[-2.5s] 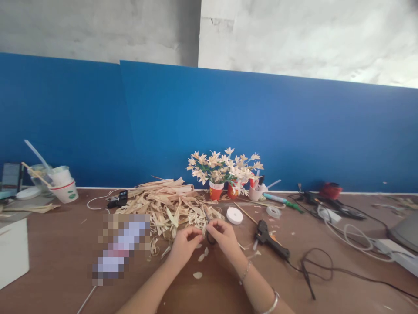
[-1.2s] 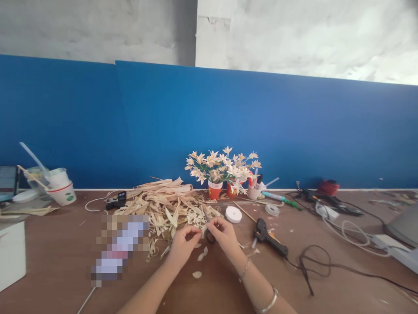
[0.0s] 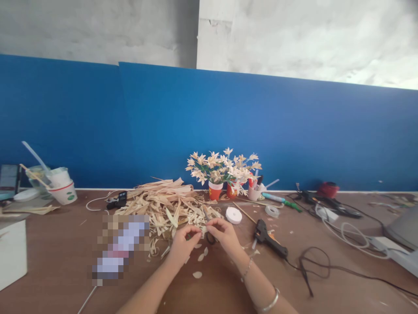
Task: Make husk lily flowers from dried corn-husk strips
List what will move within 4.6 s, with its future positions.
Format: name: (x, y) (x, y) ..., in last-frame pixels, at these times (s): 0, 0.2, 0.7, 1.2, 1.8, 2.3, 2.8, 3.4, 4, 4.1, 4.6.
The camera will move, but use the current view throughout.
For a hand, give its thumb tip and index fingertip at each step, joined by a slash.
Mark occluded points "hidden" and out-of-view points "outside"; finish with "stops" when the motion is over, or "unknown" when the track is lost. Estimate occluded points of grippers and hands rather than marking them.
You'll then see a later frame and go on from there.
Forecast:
black hot glue gun: (265, 235) (265, 235) (265, 235) (265, 235) (265, 235) (265, 235) (264, 232) (264, 229) (213, 231) (213, 234) (210, 238)
unfinished husk lily on green stem: (199, 232) (199, 232) (199, 233) (199, 234) (200, 236) (202, 235) (196, 235) (196, 232) (192, 226) stops
left hand: (201, 233)/(202, 234) (202, 235)/(203, 234) (201, 234)/(202, 235) (201, 236)/(202, 238) (202, 238)/(203, 243) (203, 237)/(206, 238) (201, 234)/(202, 236) (199, 230)/(199, 232) (194, 226)/(193, 227) stops
right hand: (207, 226)/(208, 228) (206, 227)/(207, 228) (206, 225)/(208, 231) (207, 223)/(212, 233) (206, 224)/(212, 235) (208, 223)/(213, 232) (241, 220)/(238, 216) (272, 238)/(270, 228) (213, 234)/(213, 235) (213, 238)/(212, 236) (214, 244)/(211, 240)

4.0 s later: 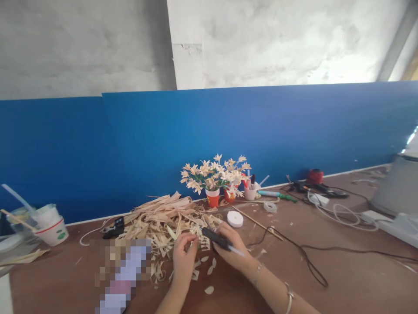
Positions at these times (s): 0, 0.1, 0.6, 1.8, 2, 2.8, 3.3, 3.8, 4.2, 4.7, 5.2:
black hot glue gun: (216, 238) (217, 242) (215, 247) (215, 248) (216, 247) (250, 222) (260, 228) stops
small cut husk petal: (204, 259) (204, 259) (204, 259) (204, 259) (204, 259) (204, 259) (204, 259) (205, 251) (205, 246) stops
right hand: (218, 242)/(218, 243) (219, 247)/(217, 245) (221, 253)/(217, 248) (220, 253)/(217, 249) (221, 252)/(217, 247) (257, 231)/(255, 224) (233, 238)/(230, 241) (208, 252)/(205, 254) (209, 241)/(205, 243) stops

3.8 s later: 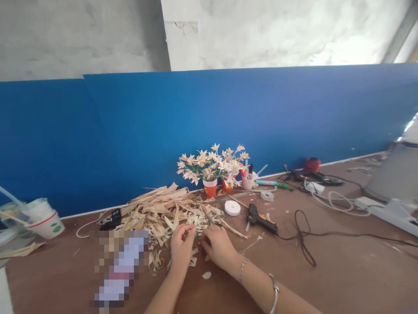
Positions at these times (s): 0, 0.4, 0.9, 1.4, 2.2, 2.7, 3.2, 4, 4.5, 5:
small cut husk petal: (202, 240) (203, 235) (203, 234) (203, 234) (204, 231) (203, 233) (203, 233) hidden hidden hidden
left hand: (194, 228)/(195, 229) (196, 232)/(199, 232) (197, 233)/(200, 234) (198, 234)/(201, 234) (198, 232)/(200, 232) (198, 233)/(198, 229) (196, 233)/(199, 232) (199, 237)/(201, 237) stops
right hand: (205, 241)/(203, 242) (206, 230)/(203, 232) (207, 230)/(204, 231) (208, 230)/(205, 230) (211, 226)/(207, 225) (209, 228)/(207, 230) (208, 229)/(205, 227) stops

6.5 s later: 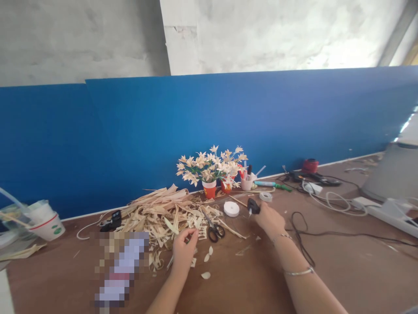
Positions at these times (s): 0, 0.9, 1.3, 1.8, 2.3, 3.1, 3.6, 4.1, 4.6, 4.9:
black hot glue gun: (253, 207) (210, 235) (210, 236) (210, 236) (210, 236) (210, 236) (210, 237) (211, 237) (216, 234) (247, 209)
right hand: (259, 213)/(259, 210) (217, 238)/(214, 234) (217, 240)/(214, 235) (218, 241)/(215, 235) (218, 241)/(215, 235) (217, 241)/(214, 235) (215, 241)/(213, 235) (211, 236)/(210, 234) (218, 232)/(217, 226) (252, 219)/(252, 213)

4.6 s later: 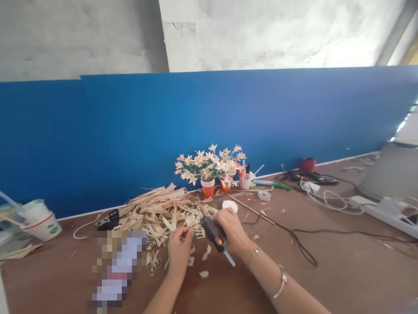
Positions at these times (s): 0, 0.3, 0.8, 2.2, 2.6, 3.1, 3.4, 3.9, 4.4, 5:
black hot glue gun: (214, 233) (246, 208) (258, 215) stops
small cut husk petal: (209, 249) (209, 249) (209, 249) (202, 234) (202, 235) (202, 235) (202, 234) (202, 231) (203, 231) hidden
left hand: (191, 229)/(192, 231) (191, 228)/(192, 232) (192, 229)/(193, 232) (197, 236)/(199, 240) (197, 236)/(200, 241) (197, 236)/(200, 239) (197, 236)/(200, 239) (197, 235)/(200, 236) (199, 236)/(200, 232) (197, 236)/(197, 225)
right hand: (216, 231)/(215, 225) (250, 217)/(250, 212) (226, 223)/(224, 225) (207, 231)/(204, 234) (207, 231)/(204, 233) (206, 231)/(204, 233) (207, 231)/(204, 233) (210, 224)/(205, 223) (208, 227)/(207, 230) (209, 226)/(210, 229)

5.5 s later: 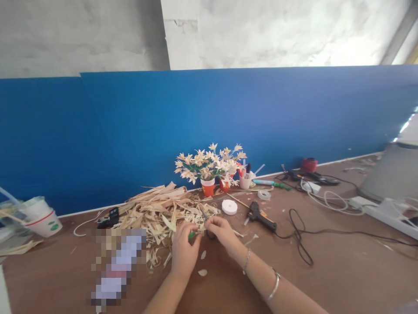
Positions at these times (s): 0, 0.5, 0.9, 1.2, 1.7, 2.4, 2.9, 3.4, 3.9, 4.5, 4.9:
right hand: (205, 225)/(209, 230) (205, 226)/(208, 231) (204, 227)/(207, 231) (205, 229)/(207, 231) (205, 224)/(207, 228) (204, 229)/(207, 235) (203, 228)/(207, 235) (207, 224)/(207, 227) (206, 227)/(208, 232) (260, 216)/(261, 208) (260, 217)/(261, 208)

